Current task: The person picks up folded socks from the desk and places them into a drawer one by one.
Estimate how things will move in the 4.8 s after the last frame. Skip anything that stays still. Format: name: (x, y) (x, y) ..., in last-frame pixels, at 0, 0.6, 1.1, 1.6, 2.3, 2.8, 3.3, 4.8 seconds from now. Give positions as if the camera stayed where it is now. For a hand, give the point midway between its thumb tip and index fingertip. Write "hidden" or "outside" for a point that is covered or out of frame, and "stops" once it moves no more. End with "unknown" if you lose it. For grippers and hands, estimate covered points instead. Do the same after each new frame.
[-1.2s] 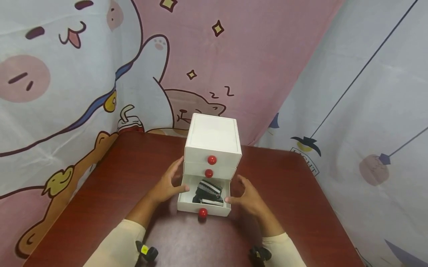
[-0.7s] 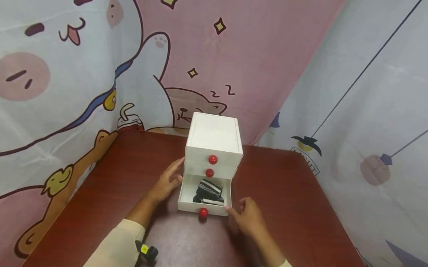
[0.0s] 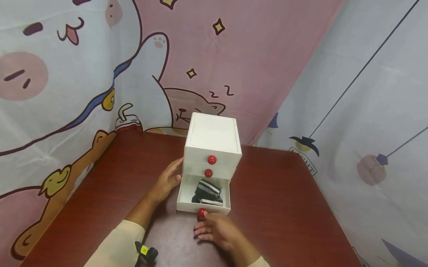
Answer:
white drawer with red knob: (203, 207) (203, 204) (205, 197) (205, 191) (205, 184) (205, 182) stops
right hand: (205, 216) (204, 213) (206, 207) (206, 200) (207, 192) (207, 190) stops

